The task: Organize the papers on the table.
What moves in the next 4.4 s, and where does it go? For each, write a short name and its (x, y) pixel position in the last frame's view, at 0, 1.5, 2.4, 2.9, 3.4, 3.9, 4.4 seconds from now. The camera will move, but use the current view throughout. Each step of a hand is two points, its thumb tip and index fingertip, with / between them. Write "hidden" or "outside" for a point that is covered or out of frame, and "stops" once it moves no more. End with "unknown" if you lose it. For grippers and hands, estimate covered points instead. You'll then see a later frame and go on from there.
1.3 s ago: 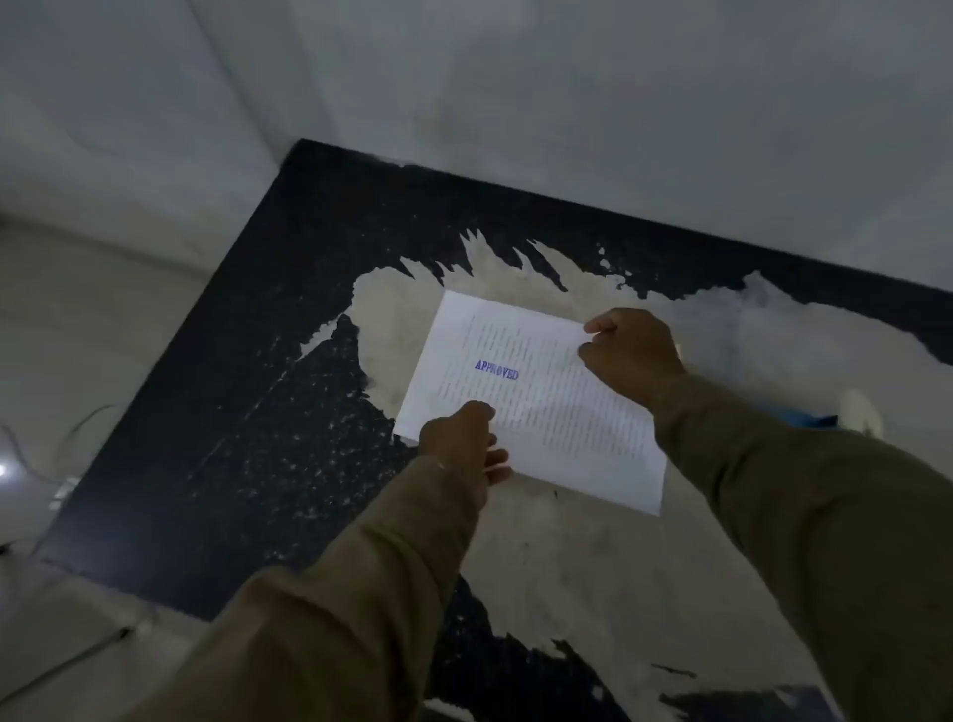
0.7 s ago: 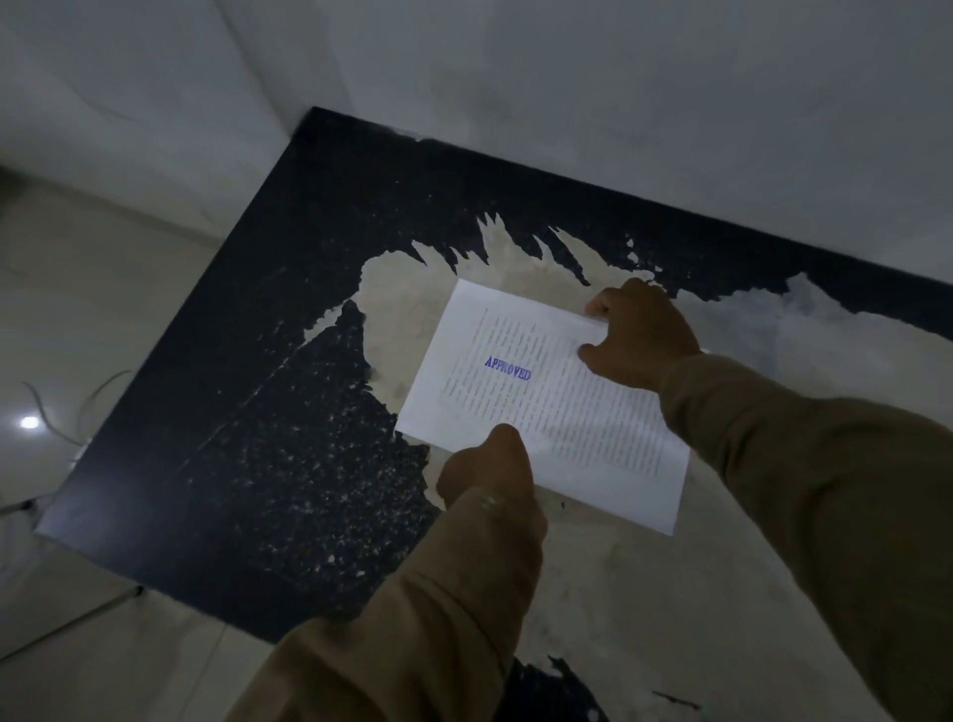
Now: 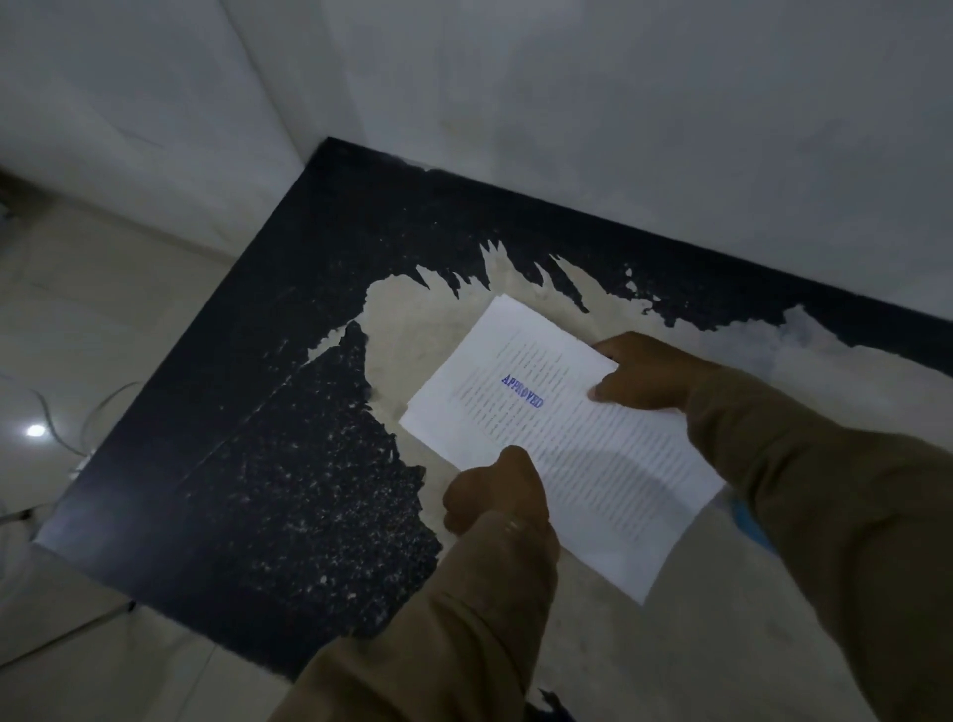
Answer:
stack of white papers stamped APPROVED: (563, 439) (611, 355) (616, 311) (592, 371) (570, 425) (548, 422) (547, 438)
left hand: (515, 457)/(509, 469) (518, 327)/(531, 295) (514, 344)/(523, 311) unknown
right hand: (588, 390)/(580, 371) (659, 393)/(674, 355) (655, 400)/(662, 360) unknown

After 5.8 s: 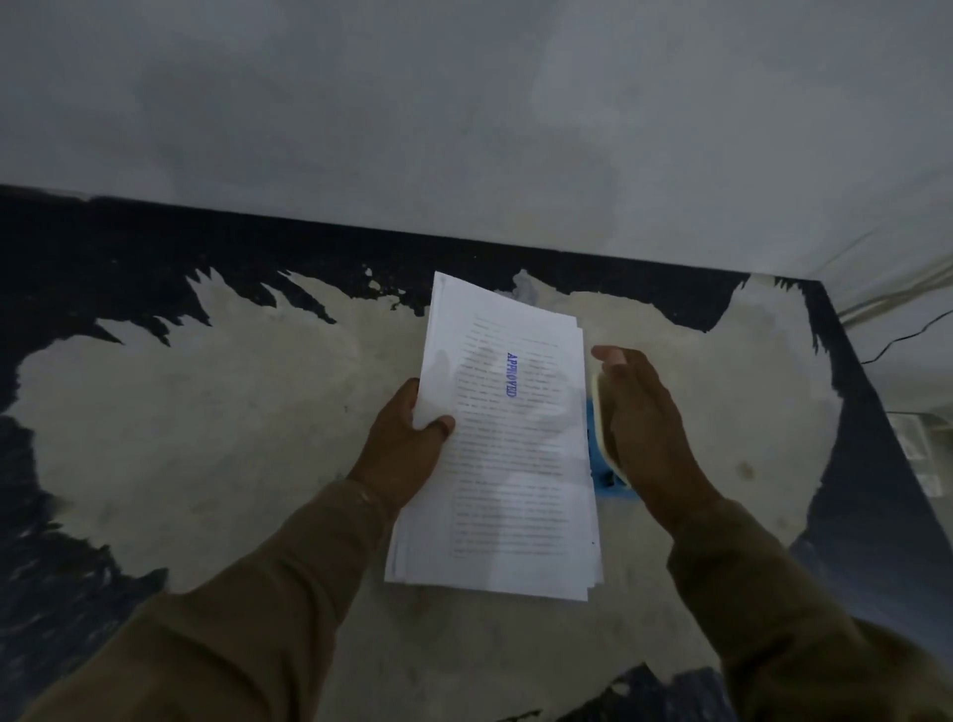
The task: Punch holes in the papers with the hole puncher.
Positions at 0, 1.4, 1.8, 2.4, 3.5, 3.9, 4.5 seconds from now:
stack of white papers stamped APPROVED: (503, 442) (530, 441) (531, 437) (529, 434) (524, 431) (515, 431) (510, 439)
blue hole puncher with cream handle: (605, 441) (614, 448) (611, 449) (596, 456) (628, 463) (640, 466) (637, 459)
left hand: (450, 411)/(450, 386) (469, 399)/(474, 388) (471, 400)/(477, 388) (470, 404)/(470, 392) (473, 404)/(477, 396) stops
right hand: (606, 356)/(582, 376) (601, 335)/(579, 353) (591, 349)/(585, 357) (602, 363)/(591, 370) (587, 354)/(607, 357) (563, 370)/(596, 362) (552, 372)/(595, 365)

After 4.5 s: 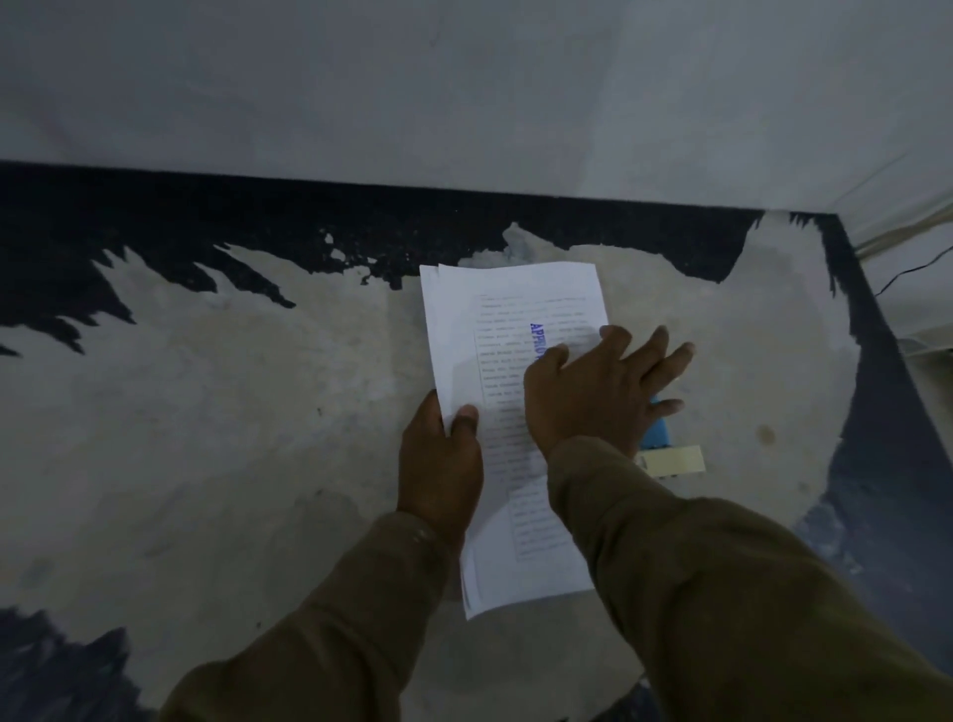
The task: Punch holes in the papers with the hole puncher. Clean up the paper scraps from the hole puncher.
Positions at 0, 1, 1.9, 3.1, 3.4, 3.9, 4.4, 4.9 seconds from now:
stack of white papers stamped APPROVED: (515, 432) (536, 426) (507, 427) (347, 481) (326, 485) (219, 468) (192, 466) (216, 451)
blue hole puncher with cream handle: (654, 436) (652, 434) (619, 419) stops
left hand: (469, 397)/(476, 382) (467, 402)/(465, 380) (429, 405)/(431, 384) outside/(103, 415) (104, 495)/(123, 431) (14, 520)/(17, 470) outside (45, 452)/outside
right hand: (558, 347)/(605, 334) (607, 372)/(584, 378) (652, 312)/(642, 325) (411, 398)/(363, 381) (361, 383)/(318, 354) (364, 460)/(356, 446) (328, 470)/(346, 450) (518, 475)/(520, 445)

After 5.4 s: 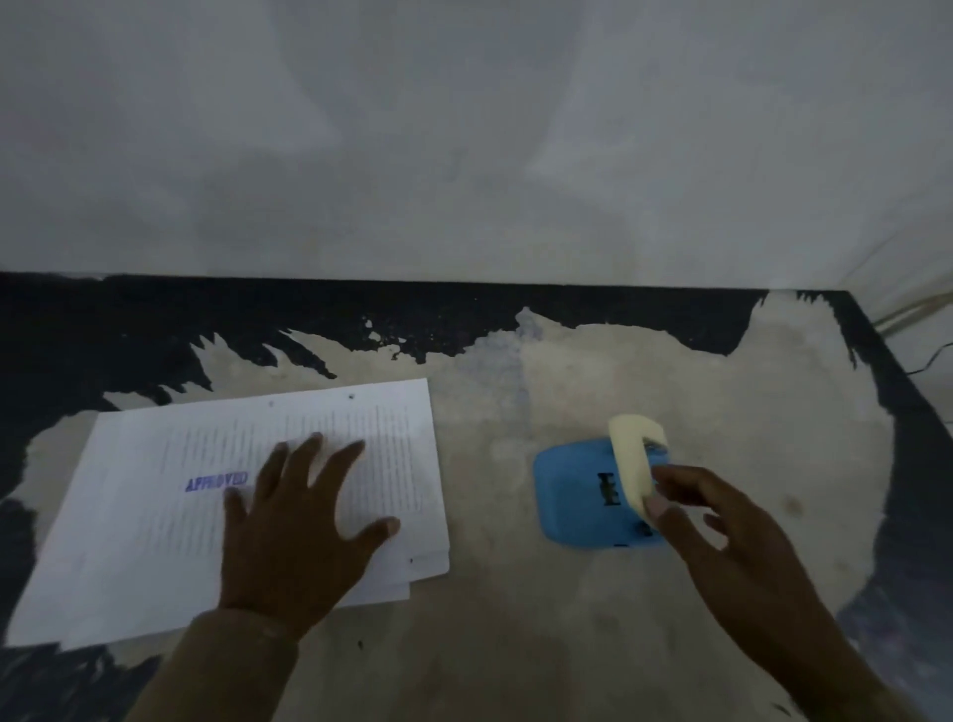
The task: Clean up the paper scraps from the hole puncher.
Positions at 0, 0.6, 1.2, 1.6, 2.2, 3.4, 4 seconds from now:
stack of white papers stamped APPROVED: (246, 506) (225, 501) stops
blue hole puncher with cream handle: (606, 488) (609, 488) (612, 491) (619, 438) (586, 382) (557, 378) (557, 378)
left hand: (396, 521)/(353, 441) (354, 546)/(328, 458) (564, 484)/(565, 495) (643, 378)/(653, 401) (623, 370)/(622, 355) (560, 397)/(582, 411) (537, 447)/(592, 465)
right hand: (658, 503)/(647, 476) (656, 501)/(634, 506) (652, 476)/(627, 503) (646, 411)/(624, 421) (599, 337)/(606, 365) (621, 452)/(618, 439) (629, 439)/(617, 443)

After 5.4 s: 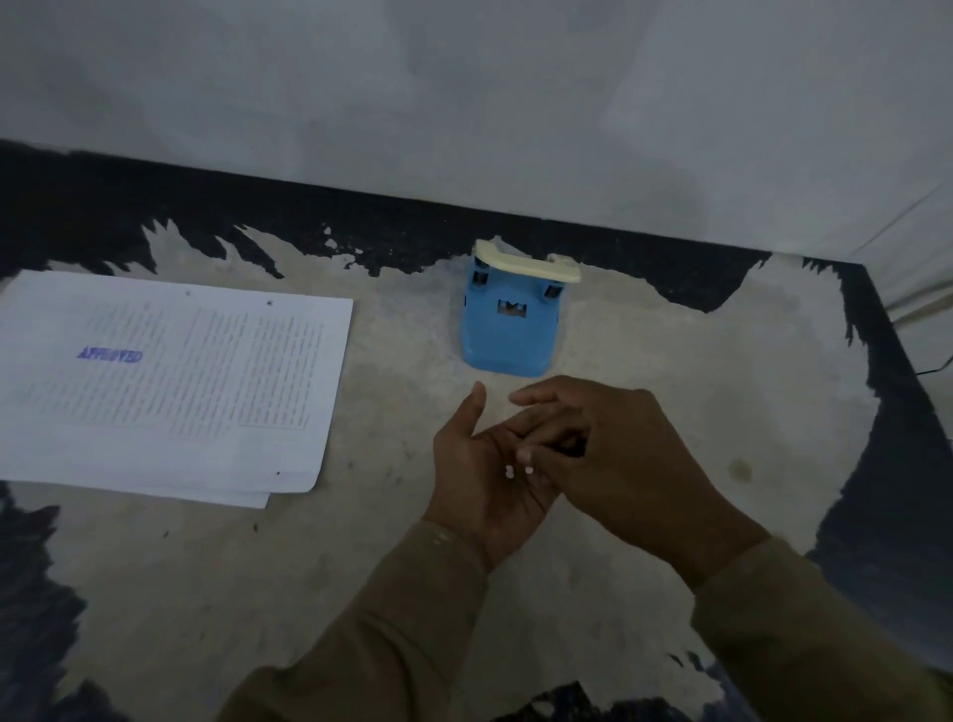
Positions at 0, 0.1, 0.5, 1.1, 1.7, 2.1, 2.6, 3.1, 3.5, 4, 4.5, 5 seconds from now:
small white paper scraps: (518, 470) (519, 468) (470, 471) (452, 463) (483, 477) (494, 468) (459, 466) (459, 475) (449, 482) (451, 485) (446, 492) (432, 488)
left hand: (488, 381)/(577, 405) (489, 380)/(574, 405) (449, 386)/(531, 408) (421, 381)/(507, 394) (463, 396)/(540, 412) (471, 388)/(551, 402) (434, 385)/(517, 397) (435, 395)/(515, 409) (425, 401)/(507, 414) (422, 404)/(507, 417) (417, 409)/(507, 417) (407, 407)/(495, 408)
right hand: (519, 447)/(508, 402) (521, 440)/(517, 393) (593, 476)/(577, 460) (558, 464)/(547, 465) (530, 441)/(527, 455) (552, 441)/(543, 433) (562, 472)/(555, 458) (565, 476)/(561, 473) (581, 460)/(571, 471) (561, 469)/(557, 477) (435, 464)/(422, 452) (446, 460)/(434, 462)

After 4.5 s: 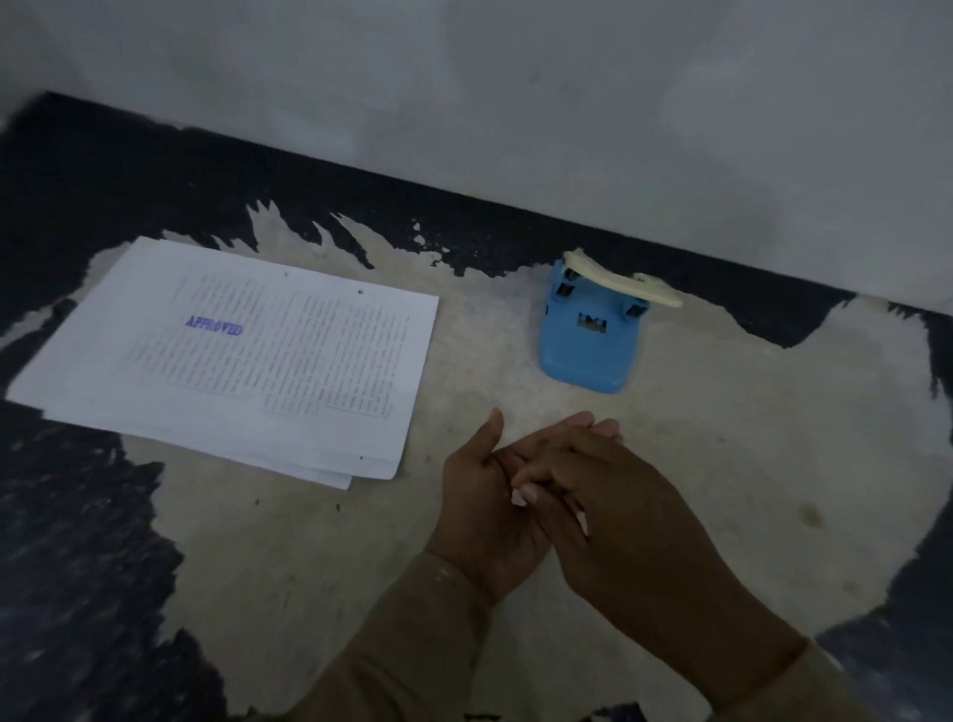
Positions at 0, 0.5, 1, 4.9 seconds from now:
left hand: (503, 413)/(588, 431) (495, 410)/(581, 421) (368, 448)/(352, 512) unknown
right hand: (534, 471)/(517, 457) (544, 469)/(532, 469) (446, 463)/(435, 466) unknown

